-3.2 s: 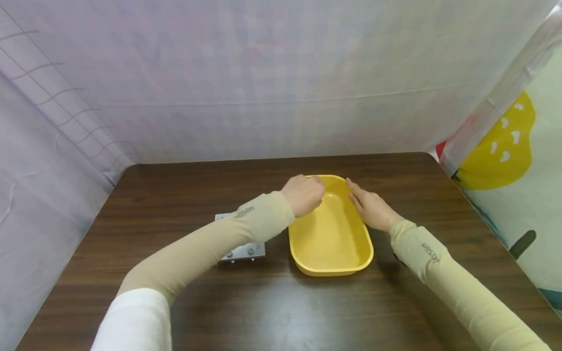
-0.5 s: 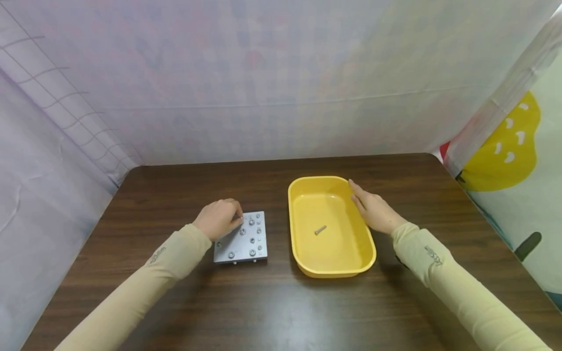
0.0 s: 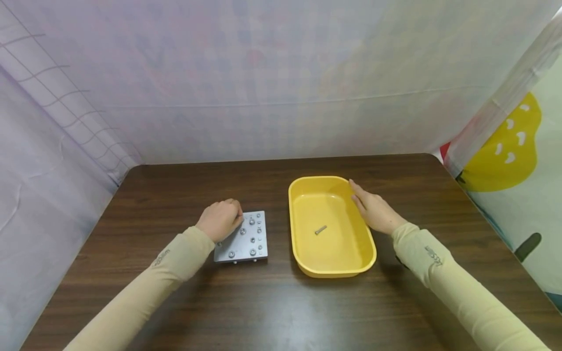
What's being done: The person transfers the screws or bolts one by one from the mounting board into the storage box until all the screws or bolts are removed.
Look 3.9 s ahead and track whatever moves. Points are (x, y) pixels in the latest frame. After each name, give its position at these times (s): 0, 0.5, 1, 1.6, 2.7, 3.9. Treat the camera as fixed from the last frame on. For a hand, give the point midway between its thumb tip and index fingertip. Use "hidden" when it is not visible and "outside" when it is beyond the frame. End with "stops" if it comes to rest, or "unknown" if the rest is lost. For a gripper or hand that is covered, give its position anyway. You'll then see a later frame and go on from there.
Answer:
left hand: (250, 215) (248, 213) (250, 210) (274, 207) (322, 194) unknown

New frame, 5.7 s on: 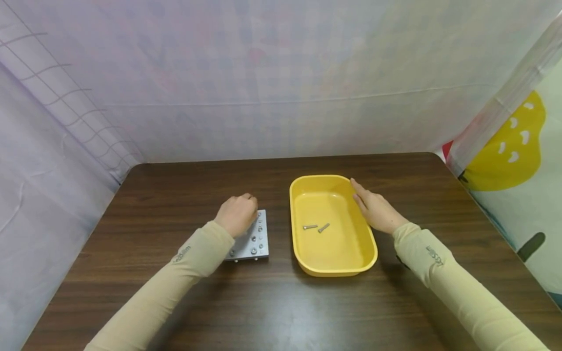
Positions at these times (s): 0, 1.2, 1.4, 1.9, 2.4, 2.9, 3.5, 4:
silver bolt: (260, 214) hidden hidden hidden hidden (289, 215) hidden hidden
left hand: (264, 210) (267, 210) (267, 209) (267, 208) (274, 206) (295, 208) (322, 206) unknown

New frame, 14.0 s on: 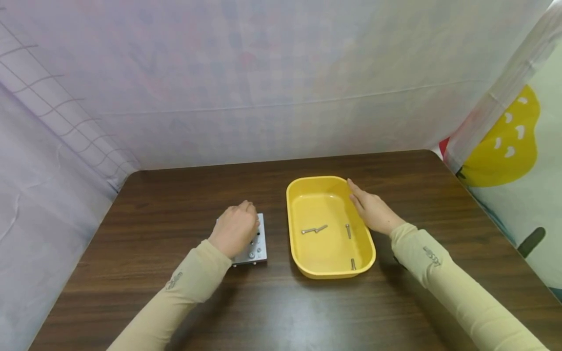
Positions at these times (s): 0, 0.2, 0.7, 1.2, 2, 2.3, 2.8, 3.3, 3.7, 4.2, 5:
silver bolt: hidden hidden hidden hidden hidden (328, 234) (302, 234) stops
left hand: (265, 216) (270, 213) (291, 202) (306, 199) (328, 210) (328, 211) (308, 209) (290, 207) (274, 207) (251, 217) (250, 229)

